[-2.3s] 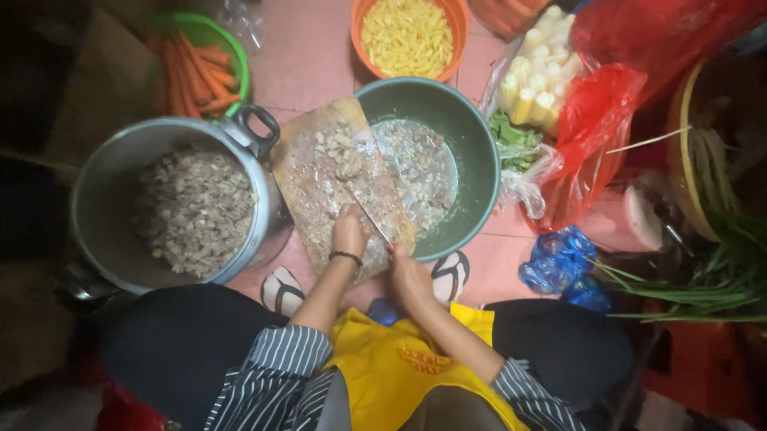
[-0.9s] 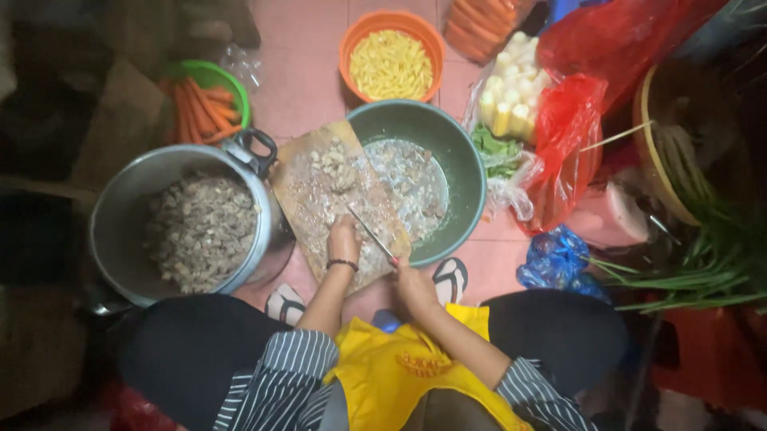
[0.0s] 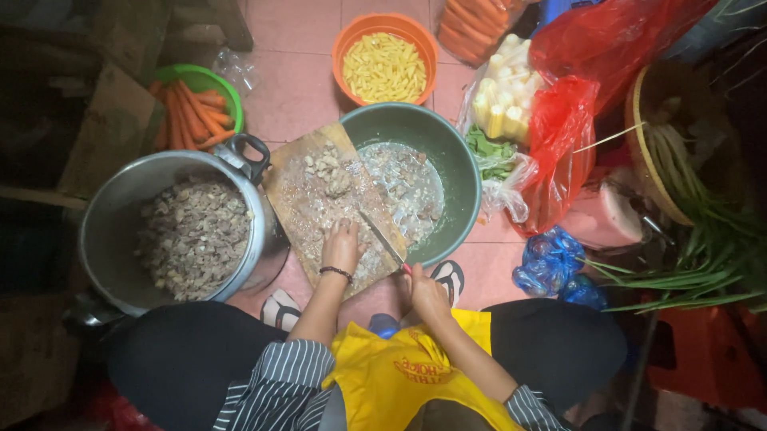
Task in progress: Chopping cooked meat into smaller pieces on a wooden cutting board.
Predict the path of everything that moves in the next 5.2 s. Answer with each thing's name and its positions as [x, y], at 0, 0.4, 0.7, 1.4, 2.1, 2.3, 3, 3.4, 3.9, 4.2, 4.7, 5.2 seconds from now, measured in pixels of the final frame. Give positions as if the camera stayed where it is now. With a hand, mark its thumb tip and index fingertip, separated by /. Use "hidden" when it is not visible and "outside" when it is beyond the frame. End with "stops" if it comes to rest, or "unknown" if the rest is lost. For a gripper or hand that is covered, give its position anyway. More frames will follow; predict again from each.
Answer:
knife with red handle: [388, 245] [388, 245] [386, 243] [390, 243] [385, 246] [386, 261] [369, 240] [385, 255] [367, 246] [368, 254] [372, 265] [373, 266]
portion of cooked meat: [352, 235] [353, 235] [355, 234] [358, 234] [355, 239] [356, 239] [357, 239] [351, 241] stops
left hand: [365, 247]/[356, 228] [365, 246]/[360, 232] [367, 239]/[361, 228] [364, 240]/[359, 227] [364, 239]/[358, 230] [363, 243]/[355, 232] [367, 246]/[359, 238] [364, 249]/[350, 231] [360, 244]/[352, 237] [356, 258]/[344, 242] [355, 255]/[342, 237] [355, 252]/[344, 234]
right hand: [406, 276]/[416, 273] [405, 275]/[415, 273] [404, 276]/[414, 272] [406, 271]/[416, 268] [405, 281]/[413, 274] [409, 291]/[411, 282] [393, 269]/[395, 263] [410, 286]/[414, 279] [387, 276]/[389, 270] [388, 284]/[394, 277] [394, 294]/[397, 287] [397, 296]/[400, 291]

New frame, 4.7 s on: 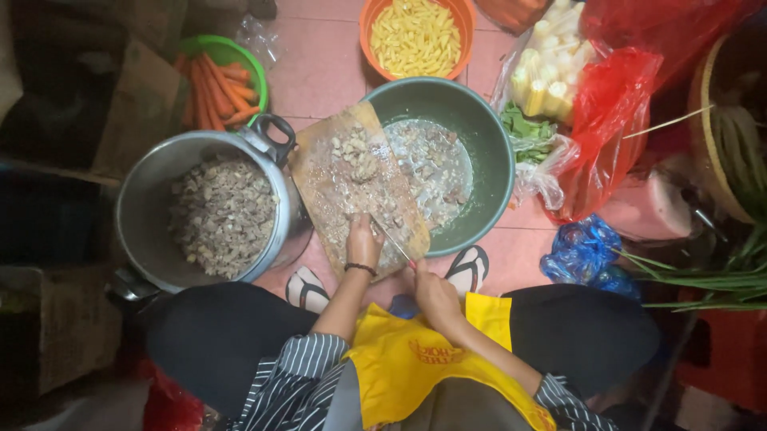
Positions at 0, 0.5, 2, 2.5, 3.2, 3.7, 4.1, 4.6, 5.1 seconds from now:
knife with red handle: [397, 245] [398, 246] [471, 231] [446, 241] [429, 237] [398, 245] [382, 226] [432, 241] [412, 233]
portion of cooked meat: [373, 227] [374, 223] [392, 213] hidden hidden hidden hidden hidden hidden
chunk of cooked meat: [362, 168] [362, 168] [362, 168] [362, 168] [356, 199] [361, 214] [359, 212] [373, 214] [380, 216]
left hand: [380, 233]/[368, 214] [380, 231]/[370, 212] [396, 224]/[400, 211] [260, 187]/[228, 178] [359, 200]/[358, 188] [366, 215]/[358, 205] [366, 216]/[359, 206] [376, 216]/[374, 201] [386, 222]/[378, 207]
right hand: [418, 276]/[421, 269] [420, 278]/[423, 272] [476, 273]/[482, 272] [465, 280]/[469, 266] [459, 277]/[457, 268] [431, 285]/[430, 280] [405, 259]/[408, 252] [452, 282]/[459, 279] [437, 270]/[441, 265]

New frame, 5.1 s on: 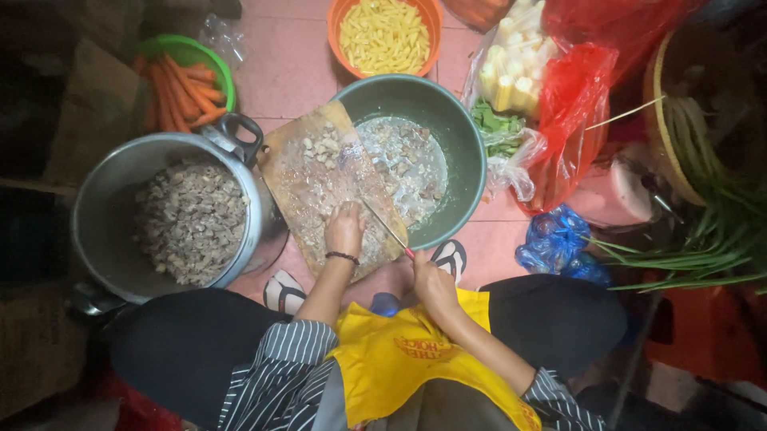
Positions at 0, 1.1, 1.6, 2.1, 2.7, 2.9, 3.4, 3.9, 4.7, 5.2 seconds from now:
knife with red handle: [391, 231] [391, 243] [364, 215] [382, 241] [383, 252] [375, 236] [369, 239] [373, 243] [370, 246] [470, 202]
chunk of cooked meat: [358, 215] [357, 218] [355, 214] [351, 219] [355, 218] [355, 217] [351, 216] [352, 215] [354, 216] [367, 198]
left hand: [365, 221]/[356, 206] [362, 223]/[354, 205] [355, 214]/[352, 212] [352, 229]/[343, 207] [354, 223]/[347, 215] [353, 224]/[350, 213] [344, 220]/[341, 216] [333, 218]/[333, 210] [334, 215]/[331, 206] [374, 207]/[377, 191]
right hand: [417, 266]/[421, 261] [417, 281]/[419, 275] [383, 245]/[388, 242] [401, 273]/[408, 267] [403, 283]/[407, 279] [391, 266]/[396, 261] [394, 269]/[397, 263] [399, 275]/[403, 270] [389, 273]/[396, 264] [480, 242]/[491, 239]

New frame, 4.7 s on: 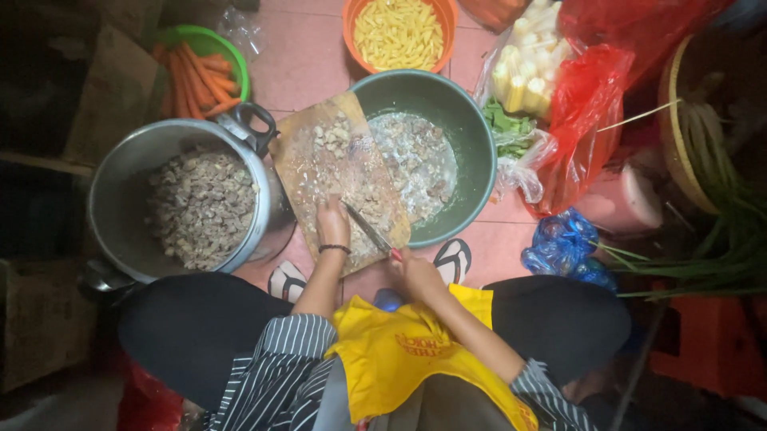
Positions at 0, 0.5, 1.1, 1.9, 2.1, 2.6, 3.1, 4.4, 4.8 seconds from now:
knife with red handle: [375, 236] [477, 194] [472, 194] [522, 150] [521, 146] [508, 148] [504, 149] [513, 166] [510, 174]
chunk of cooked meat: [361, 206] [374, 189] [212, 174] hidden hidden hidden hidden hidden hidden
handful of cooked meat chunks: hidden hidden hidden hidden hidden hidden [417, 179] [360, 164] [343, 180]
left hand: [341, 204]/[338, 195] [381, 198]/[385, 182] [251, 169]/[224, 155] [433, 168]/[408, 161] [427, 172]/[400, 166] [405, 148]/[374, 144] [425, 182]/[431, 173] [386, 192]/[382, 160] [358, 186]/[347, 160]
right hand: [394, 263]/[401, 255] [484, 233]/[496, 232] [486, 230]/[500, 228] [538, 186]/[546, 182] [538, 182]/[545, 178] [527, 181]/[536, 180] [523, 180]/[533, 180] [533, 198]/[543, 190] [530, 204]/[542, 196]

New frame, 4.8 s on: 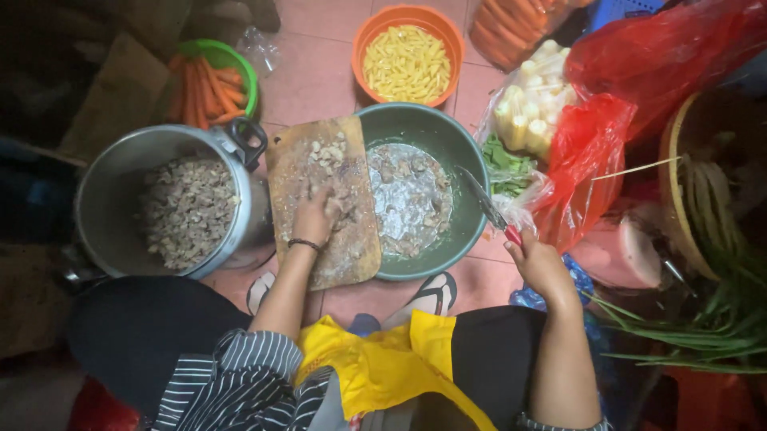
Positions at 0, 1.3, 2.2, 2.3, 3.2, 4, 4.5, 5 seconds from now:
knife with red handle: [491, 212] [496, 216] [495, 195] [496, 191] [489, 179] [461, 200] [428, 223] [364, 236]
wooden cutting board: [322, 202] [328, 186] [349, 178] stops
handful of cooked meat chunks: [328, 200] [350, 172] stops
small handful of cooked meat: hidden hidden hidden hidden hidden [427, 197] [353, 229] [342, 220]
left hand: [341, 208]/[332, 183] [304, 208]/[272, 186] [416, 188]/[387, 187] [404, 172]/[376, 173] [427, 184]/[418, 166] [441, 199]/[438, 194] [368, 236]/[353, 224] [342, 219]/[331, 205]
right hand: [508, 244]/[521, 237] [510, 249]/[524, 247] [509, 228]/[523, 228] [512, 225]/[526, 226] [504, 217]/[517, 216] [475, 241]/[494, 236] [449, 258]/[460, 256] [388, 263]/[397, 260]

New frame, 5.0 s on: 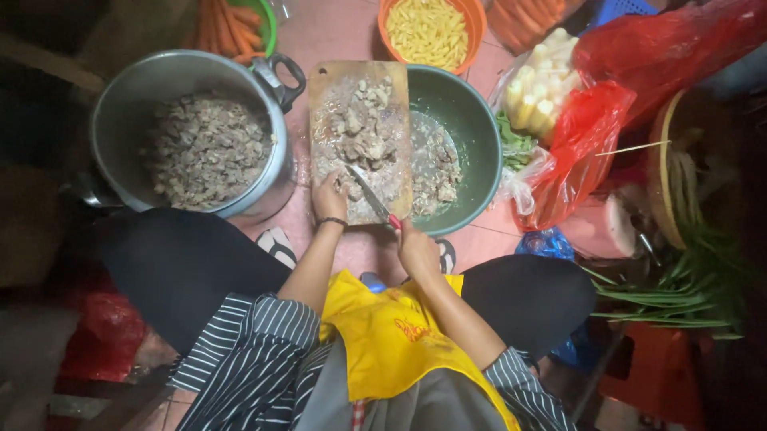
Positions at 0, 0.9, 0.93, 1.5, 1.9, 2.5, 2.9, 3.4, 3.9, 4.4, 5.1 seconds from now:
knife with red handle: [376, 202] [364, 195] [363, 193] [354, 178] [371, 207] [371, 203] [387, 220] [416, 221] [403, 218] [393, 230] [397, 220]
small handful of cooked meat: [348, 187] [346, 184] [346, 184] [348, 182] [351, 185] [353, 185] [359, 186] stops
left hand: [347, 186]/[338, 170] [347, 186]/[341, 178] [347, 186]/[341, 177] [348, 183]/[345, 176] [349, 185]/[345, 177] [352, 186]/[348, 179] [354, 187]/[351, 180] [369, 194]/[377, 188] [362, 204]/[362, 177] [355, 191]/[353, 180] [363, 192]/[352, 179]
right hand: [398, 231]/[406, 229] [388, 226]/[391, 223] [387, 225]/[389, 221] [375, 205]/[374, 209] [392, 241]/[394, 237] [389, 229]/[390, 227] [400, 251]/[407, 247] [426, 253]/[438, 239] [413, 248]/[423, 246] [409, 264]/[417, 260] [414, 256]/[420, 254]

